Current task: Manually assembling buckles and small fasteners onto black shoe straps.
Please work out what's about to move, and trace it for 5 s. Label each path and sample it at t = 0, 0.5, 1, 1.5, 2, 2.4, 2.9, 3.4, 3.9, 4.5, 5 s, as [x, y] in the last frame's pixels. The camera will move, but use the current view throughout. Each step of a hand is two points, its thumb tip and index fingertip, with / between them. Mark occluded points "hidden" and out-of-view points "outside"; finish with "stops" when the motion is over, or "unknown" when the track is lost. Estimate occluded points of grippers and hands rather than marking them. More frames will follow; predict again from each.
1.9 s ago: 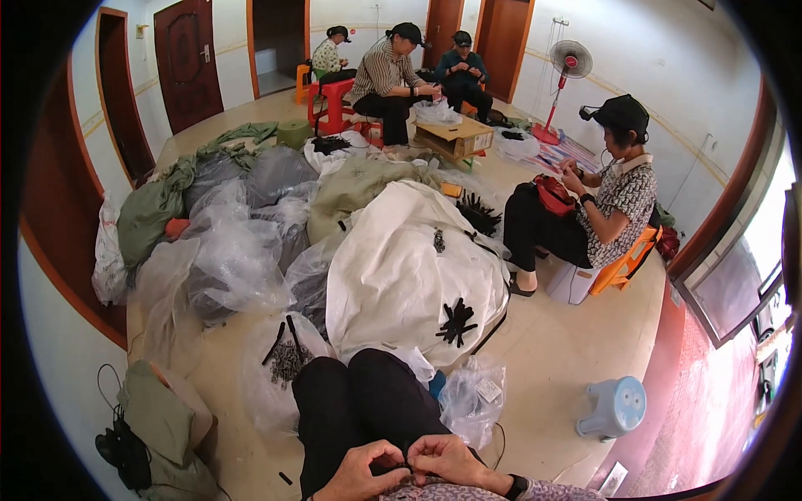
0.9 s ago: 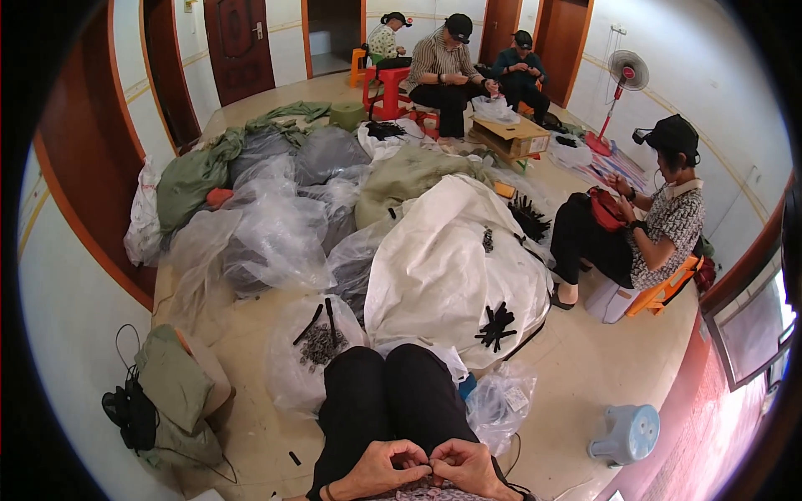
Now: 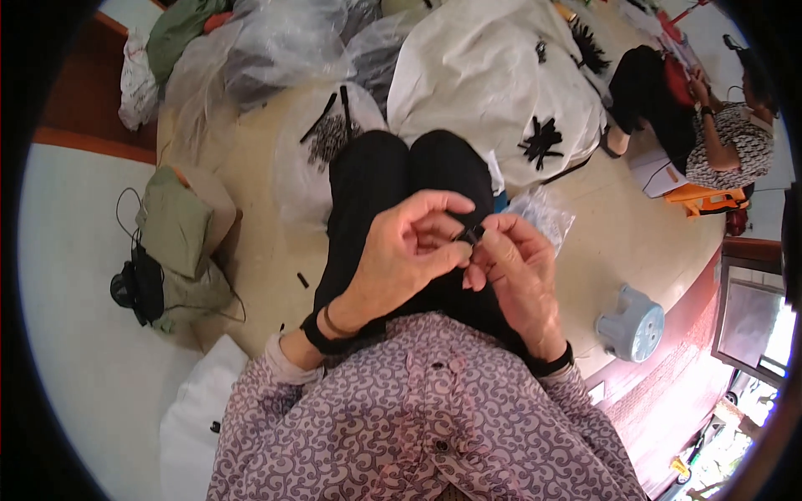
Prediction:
black shoe strap with buckle: [470, 234] [465, 257] [456, 262] [443, 267] [445, 268] [448, 274] [450, 279] [464, 256] [468, 279] [483, 286] [481, 243]
left hand: [465, 251]/[466, 209] [454, 273]/[448, 288] [449, 281]/[442, 293] [461, 276]/[451, 241] [456, 277]/[449, 250] [451, 286]/[451, 263] [454, 290]/[449, 267] [446, 271]/[443, 262] [447, 284]/[440, 301] [456, 283]/[447, 301] [447, 245]/[449, 247]
right hand: [492, 233]/[482, 232] [488, 239]/[480, 257] [478, 238]/[470, 250] [480, 242]/[474, 258] [471, 246]/[471, 269] [467, 253]/[463, 272] [471, 252]/[466, 270] [484, 253]/[465, 228] [448, 293]/[453, 274] [468, 297]/[473, 282] [509, 242]/[507, 233]

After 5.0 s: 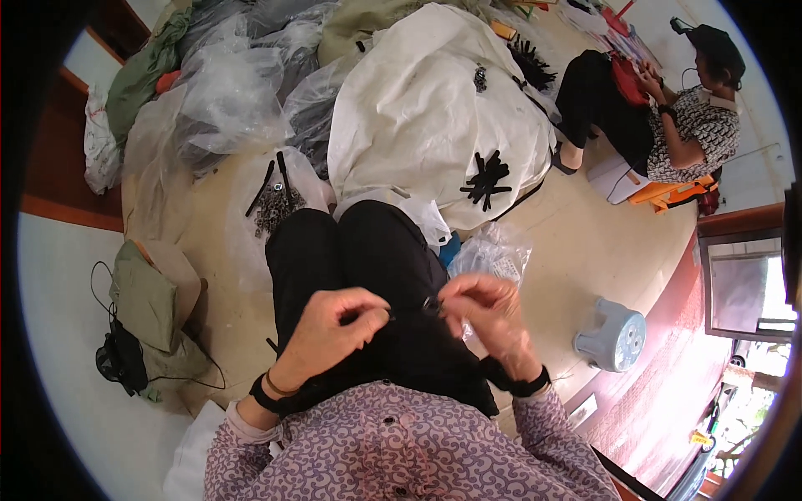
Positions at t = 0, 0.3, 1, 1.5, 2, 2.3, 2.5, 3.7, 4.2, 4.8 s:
black shoe strap with buckle: [419, 308] [479, 207] hidden hidden hidden hidden hidden hidden hidden hidden
black shoe strap: [261, 188] [261, 188] [261, 188] [265, 184] [245, 179] [285, 198] [331, 245] [311, 332] [291, 320] [315, 289]
left hand: [383, 315]/[386, 315] [302, 284]/[313, 281] [270, 227]/[266, 218] [262, 207]/[255, 202] [261, 204]/[260, 208] [292, 249]/[289, 238] [339, 299]/[334, 278] [312, 305]/[312, 301] [293, 294]/[298, 295] [275, 246]/[269, 238]
right hand: [448, 302]/[444, 294] [510, 201]/[501, 197] [472, 251]/[467, 249] [460, 251]/[455, 249] [447, 211]/[442, 206] [347, 226]/[347, 207] [336, 237]/[337, 236] [326, 297]/[319, 310] [319, 321]/[317, 310] [332, 294]/[332, 298]

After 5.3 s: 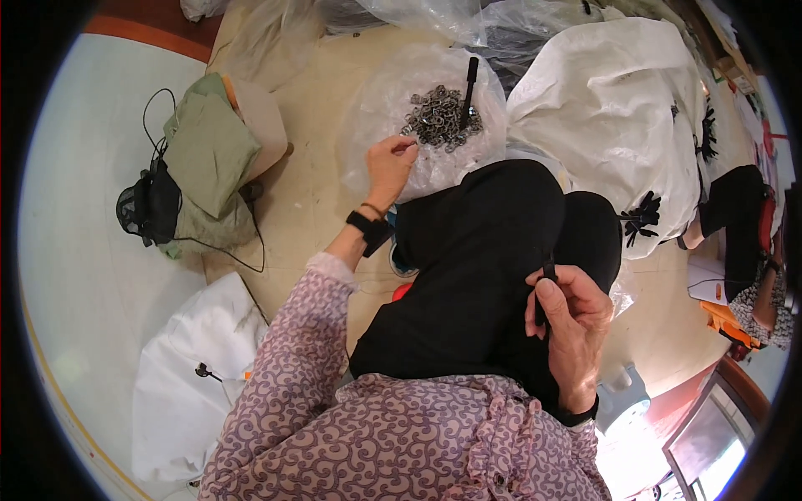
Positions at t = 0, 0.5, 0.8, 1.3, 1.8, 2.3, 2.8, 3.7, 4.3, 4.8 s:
black shoe strap: [549, 276] [576, 338] [585, 379] [585, 404] [578, 411] [573, 411] [569, 413] [559, 389] [561, 384] [555, 404]
small metal buckle: [412, 143] [565, 348] [611, 436] [627, 435] [617, 449] [610, 454] [585, 438] [580, 424] [573, 411] [573, 439]
left hand: [415, 149]/[409, 136] [539, 305]/[550, 275] [578, 388]/[598, 357] [585, 389]/[602, 376] [571, 406]/[594, 397] [574, 409]/[587, 396] [552, 416]/[575, 396] [545, 400]/[563, 378] [549, 370]/[553, 363] [544, 391]/[553, 380]
right hand: [544, 280]/[534, 279] [578, 345]/[559, 337] [586, 385]/[573, 369] [587, 409]/[572, 400] [578, 418]/[564, 410] [583, 416]/[554, 408] [563, 417]/[547, 406] [563, 403]/[568, 378] [542, 391]/[569, 367] [531, 412]/[549, 394]

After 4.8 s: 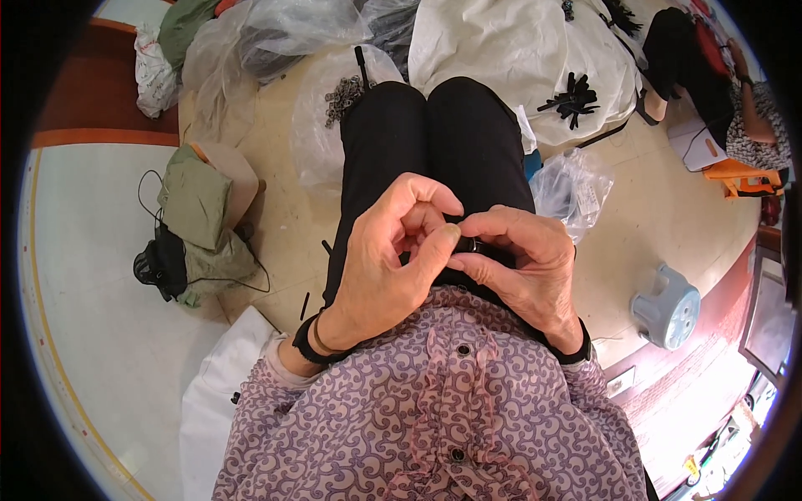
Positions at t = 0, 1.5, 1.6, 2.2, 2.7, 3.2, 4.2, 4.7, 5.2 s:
black shoe strap: [477, 245] [476, 285] [477, 285] [472, 278] [473, 273] [465, 270] [459, 256] [449, 253] [452, 232]
small metal buckle: [474, 244] [475, 285] [476, 285] [473, 279] [473, 273] [462, 269] [467, 257] [458, 252] [453, 240]
left hand: [450, 230]/[448, 211] [447, 258]/[453, 245] [446, 259]/[452, 245] [441, 248]/[446, 237] [445, 234]/[437, 237] [436, 244]/[441, 234] [437, 235]/[455, 237] [438, 260]/[455, 231] [450, 251]/[461, 231]
right hand: [455, 264]/[463, 235] [458, 299]/[479, 281] [460, 300]/[480, 281] [461, 290]/[482, 268] [462, 281]/[487, 261] [458, 278]/[477, 261] [456, 273]/[455, 253] [464, 270]/[459, 243] [464, 250]/[461, 217]

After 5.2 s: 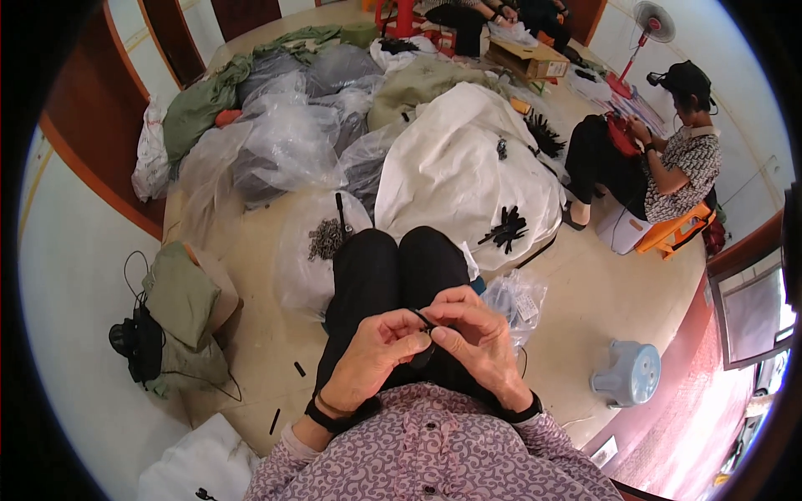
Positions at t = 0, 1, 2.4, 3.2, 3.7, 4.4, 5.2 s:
black shoe strap: [425, 326] [418, 340] [423, 304] [422, 304] [423, 305] [426, 306] [395, 295]
small metal buckle: [426, 331] [415, 341] [425, 308] [424, 307] [425, 309] [427, 307] [382, 289]
left hand: [424, 340]/[430, 328] [411, 340]/[418, 329] [420, 305]/[430, 301] [420, 301]/[431, 299] [418, 303]/[429, 299] [421, 304]/[433, 301] [385, 290]/[391, 283]
right hand: [434, 334]/[431, 313] [443, 333]/[434, 330] [439, 292]/[431, 297] [438, 289]/[429, 295] [439, 290]/[429, 295] [439, 294]/[431, 296] [425, 302]/[413, 304]

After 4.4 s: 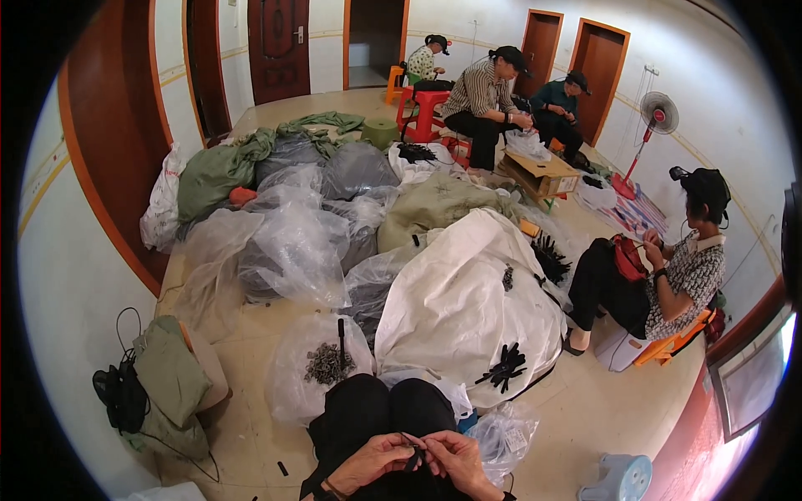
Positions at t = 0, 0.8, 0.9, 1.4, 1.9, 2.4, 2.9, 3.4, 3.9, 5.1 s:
black shoe strap: [416, 451] [388, 447] [391, 447] [407, 447] [430, 455] [431, 466] [434, 466] [446, 460] [452, 463] [458, 481]
small metal buckle: [417, 452] [375, 441] [378, 440] [395, 443] [429, 454] [431, 462] [433, 458] [437, 465] [443, 469] [453, 475]
left hand: [412, 449]/[424, 446] [379, 447]/[386, 439] [387, 449]/[390, 440] [397, 447]/[398, 436] [427, 462]/[437, 443] [417, 468]/[432, 454] [425, 470]/[427, 458] [430, 477]/[434, 463] [440, 479]/[439, 470] [438, 481]/[439, 471]
right hand: [430, 442]/[422, 442] [416, 453]/[404, 451] [411, 456]/[398, 454] [417, 458]/[423, 446] [440, 457]/[437, 454] [444, 464]/[438, 463] [443, 463]/[438, 462] [455, 456]/[452, 452] [459, 451]/[458, 443] outside/[466, 482]

